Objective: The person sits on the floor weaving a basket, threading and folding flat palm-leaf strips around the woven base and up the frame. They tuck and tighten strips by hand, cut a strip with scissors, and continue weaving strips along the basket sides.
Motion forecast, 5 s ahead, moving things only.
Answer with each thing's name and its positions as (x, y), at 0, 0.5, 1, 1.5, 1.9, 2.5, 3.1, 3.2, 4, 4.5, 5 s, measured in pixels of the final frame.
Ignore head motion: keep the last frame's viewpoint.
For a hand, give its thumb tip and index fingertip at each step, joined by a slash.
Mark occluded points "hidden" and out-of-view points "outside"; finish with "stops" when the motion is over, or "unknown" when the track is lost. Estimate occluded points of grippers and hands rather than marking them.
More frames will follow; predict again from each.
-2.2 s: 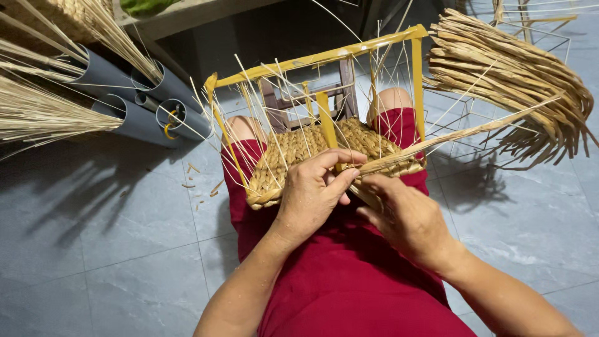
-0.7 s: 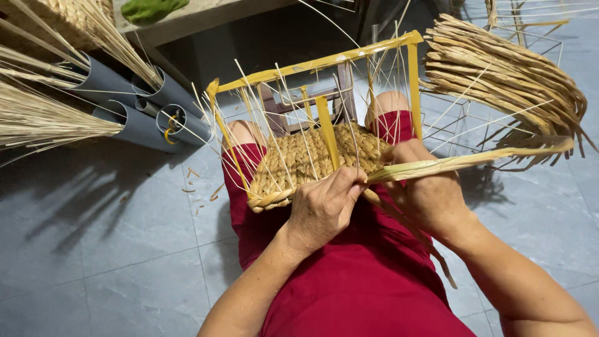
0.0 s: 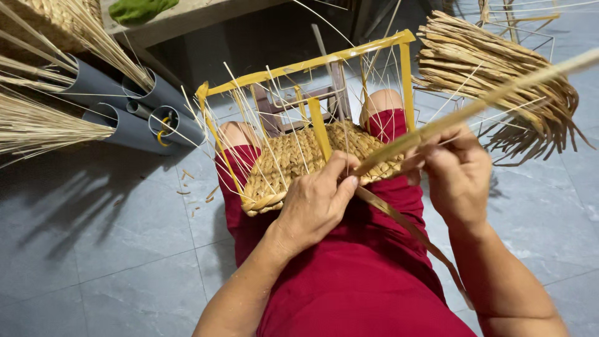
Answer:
flat dried leaf strip: (468, 110) (434, 177) (382, 179) (391, 176) (424, 166) (390, 173) (402, 193) (404, 196) (421, 224) (412, 210) (386, 197)
flat dried leaf strip: (421, 239) (421, 239) (421, 239) (421, 239) (421, 239) (540, 148) (475, 143) (464, 98) (411, 173) (409, 172) (422, 173)
left hand: (353, 178)/(352, 165) (359, 183)/(369, 171) (367, 172)/(363, 140) (368, 174)/(364, 167) (361, 167)/(353, 164) (378, 181)/(373, 168) (361, 177)/(360, 168) (360, 169)/(360, 163) (378, 176)/(382, 168) (375, 185)/(354, 178) (374, 169)/(368, 158)
right hand: (426, 152)/(420, 144) (381, 185)/(376, 178) (388, 189)/(392, 175) (406, 188)/(407, 173) (426, 176)/(437, 166) (419, 180)/(415, 167) (384, 172)/(381, 162) (394, 170)/(388, 163) (414, 179)/(423, 163) (410, 172)/(426, 164) (402, 220)/(406, 204)

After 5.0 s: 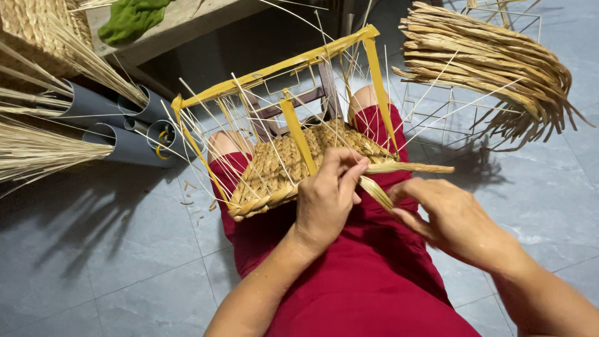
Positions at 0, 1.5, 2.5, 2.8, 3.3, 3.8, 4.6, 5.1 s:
flat dried leaf strip: (377, 194) (459, 116) (411, 120) (411, 162) (417, 159) (424, 178) (437, 208) (439, 210)
flat dried leaf strip: (407, 168) (423, 210) (471, 218) (471, 220) (464, 218) (427, 84) (363, 67) (379, 84)
left hand: (362, 166)/(356, 156) (365, 180)/(369, 162) (382, 166)/(385, 154) (383, 159)/(388, 156) (374, 156)/(380, 148) (385, 175)/(373, 164) (379, 153)/(374, 133) (380, 157)/(367, 133)
right hand: (396, 215)/(398, 199) (377, 159)/(384, 151) (405, 144)/(406, 132) (429, 167)/(433, 157) (427, 186)/(435, 166) (409, 139)/(404, 129) (412, 157)/(402, 143) (406, 134)/(399, 124)

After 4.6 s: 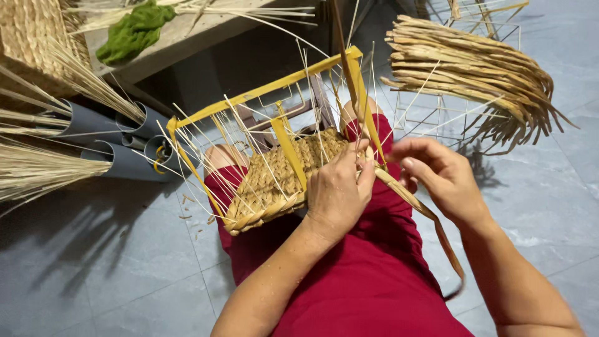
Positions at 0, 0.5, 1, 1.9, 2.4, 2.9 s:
flat dried leaf strip: (429, 213) (430, 215) (410, 192) stops
flat dried leaf strip: (350, 80) (368, 95) (384, 126) (449, 149) (438, 137) (438, 137)
left hand: (371, 161)/(366, 142) (372, 165)/(359, 142) (373, 187)/(387, 166) (341, 118)/(333, 79) (244, 216)/(232, 209) (337, 199)/(347, 183)
right hand: (403, 164)/(394, 151) (397, 142)/(391, 132) (412, 148)/(406, 139) (447, 149)/(453, 132) (492, 156)/(483, 162) (357, 162)/(360, 154)

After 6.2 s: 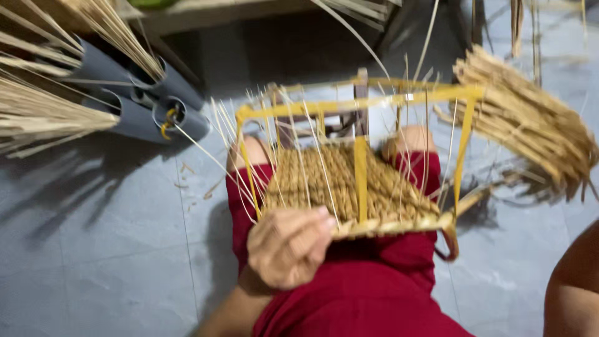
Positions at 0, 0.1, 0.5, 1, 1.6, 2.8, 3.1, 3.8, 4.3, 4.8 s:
woven basket with yellow frame: (348, 167) (349, 177) (348, 194) (344, 176) (344, 175) (353, 187) stops
metal scissors: hidden hidden (466, 257) (443, 254) (443, 251) (447, 243) (435, 241) (394, 234) (379, 228) (373, 225)
left hand: (329, 231)/(329, 221) (328, 229)/(327, 221) (360, 249)/(359, 241) (380, 217)/(373, 214) (375, 216)/(370, 212) (228, 225)/(219, 211) (280, 248)/(268, 236) (294, 206)/(282, 210) (268, 143)/(276, 147) (310, 192)/(299, 181)

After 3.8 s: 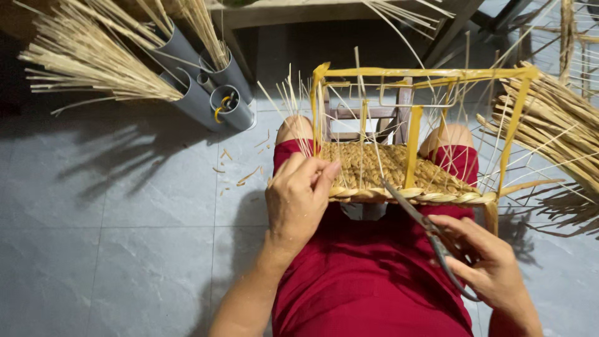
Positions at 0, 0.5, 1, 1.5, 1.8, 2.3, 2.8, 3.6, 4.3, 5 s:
woven basket with yellow frame: (404, 145) (404, 142) (400, 145) (397, 143) (395, 145) (396, 139) (393, 136) (384, 142) (381, 143) (378, 143)
metal scissors: (427, 225) (410, 219) (404, 217) (400, 220) (401, 222) (427, 220) (421, 220) (422, 219) (445, 225) (462, 224)
left hand: (338, 165)/(325, 169) (328, 93)/(332, 103) (356, 151)/(346, 141) (342, 107)/(328, 104) (372, 167)/(355, 165) (382, 157)/(380, 151) (384, 131)/(380, 121) (397, 146)/(390, 99) (413, 178)/(413, 158) (435, 210)/(457, 185)
right hand: (443, 257)/(440, 220) (424, 249)/(419, 216) (418, 249)/(413, 215) (413, 247)/(409, 215) (417, 251)/(414, 218) (430, 248)/(434, 215) (424, 247)/(426, 215) (424, 245)/(426, 213) (445, 258)/(450, 223) (472, 263)/(459, 223)

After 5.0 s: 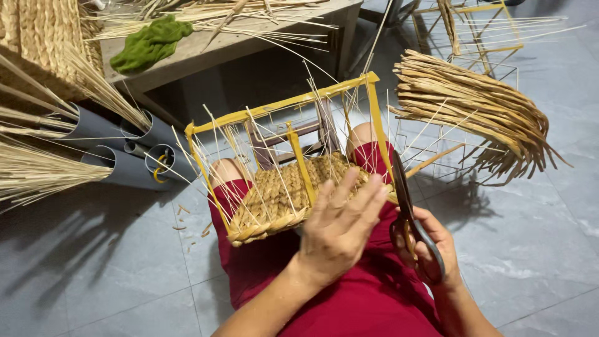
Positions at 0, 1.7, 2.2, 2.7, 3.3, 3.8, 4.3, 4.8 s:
woven basket with yellow frame: (295, 167) hidden (306, 166) (299, 178) (291, 175) stops
metal scissors: (406, 211) outside outside hidden hidden (333, 0) stops
flat dried leaf strip: (407, 205) (407, 205) (407, 205) (407, 205) (408, 217) (447, 159) (406, 166) (399, 182)
flat dried leaf strip: (435, 157) (435, 157) (435, 157) (435, 157) (433, 165) (424, 173) (416, 180) (423, 181)
right hand: (422, 246)/(405, 210) (328, 4)/outside (330, 14)/outside unknown

